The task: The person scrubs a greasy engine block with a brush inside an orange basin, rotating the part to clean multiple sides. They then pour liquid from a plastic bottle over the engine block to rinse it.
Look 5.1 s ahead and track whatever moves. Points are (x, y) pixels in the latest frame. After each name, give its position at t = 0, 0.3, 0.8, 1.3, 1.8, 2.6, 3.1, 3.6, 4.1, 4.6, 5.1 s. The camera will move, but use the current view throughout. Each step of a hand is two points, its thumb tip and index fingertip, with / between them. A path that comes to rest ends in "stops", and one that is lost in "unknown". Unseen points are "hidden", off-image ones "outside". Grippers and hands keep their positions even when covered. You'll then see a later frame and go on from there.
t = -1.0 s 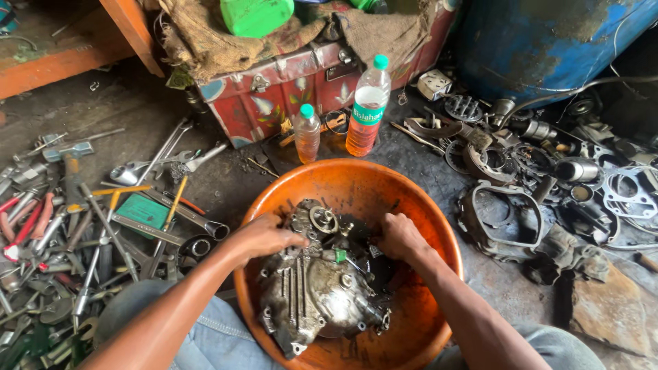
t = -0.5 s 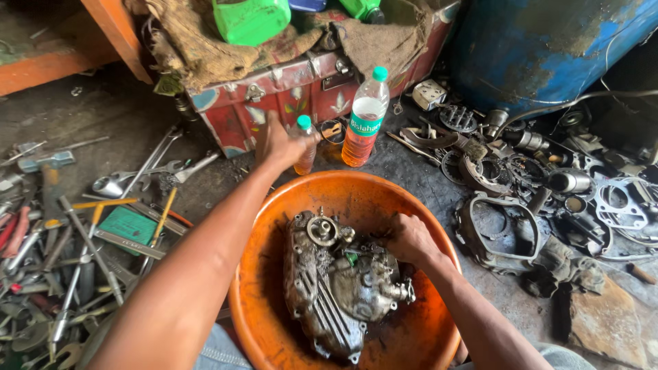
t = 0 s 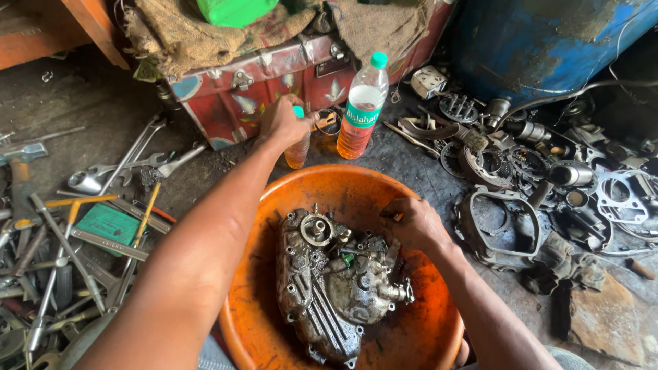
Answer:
greasy metal engine block: (334, 283) (334, 283) (334, 283) (334, 283) (334, 283) (334, 283) (349, 284) (344, 280) stops
small unlabeled plastic bottle: (297, 144) (298, 131) (375, 208) (389, 198) (398, 187) (498, 165) (417, 181) (383, 171) (372, 168) (381, 168) (382, 172)
small bottle's green cap: (298, 111) (289, 107) (363, 176) hidden hidden (431, 200) hidden hidden hidden hidden hidden
left hand: (317, 119)/(296, 102) (309, 109)/(300, 103) (379, 192)/(387, 163) (378, 158)/(355, 176) (386, 158)/(359, 183) (441, 163)/(428, 167) (363, 186)/(367, 197) (339, 190)/(345, 203) (335, 191)/(342, 208) (341, 183)/(341, 195) (340, 176)/(341, 200)
right hand: (392, 223)/(382, 212) (385, 218)/(386, 211) (360, 239)/(369, 178) (365, 222)/(386, 190) (393, 206)/(409, 166) (473, 175)/(493, 151) (415, 202)/(418, 148) (411, 188)/(388, 125) (406, 181)/(381, 124) stops

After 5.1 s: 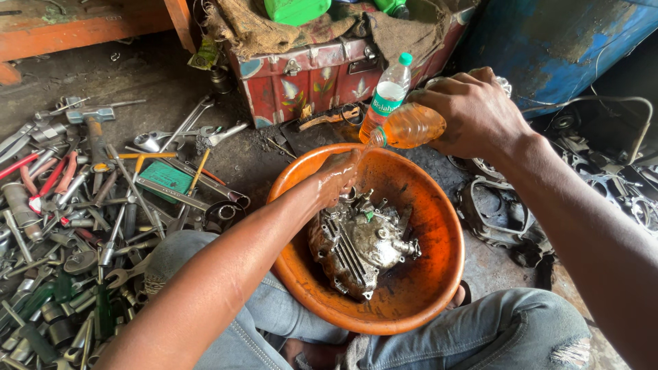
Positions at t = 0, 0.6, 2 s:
greasy metal engine block: (360, 241) (359, 243) (342, 245)
small unlabeled plastic bottle: (410, 126) (414, 135) (314, 105)
left hand: (364, 155)/(362, 175) (360, 114)/(379, 172) (343, 137)/(332, 146)
right hand: (423, 142)/(409, 96) (422, 153)/(406, 110) (332, 178)/(325, 181)

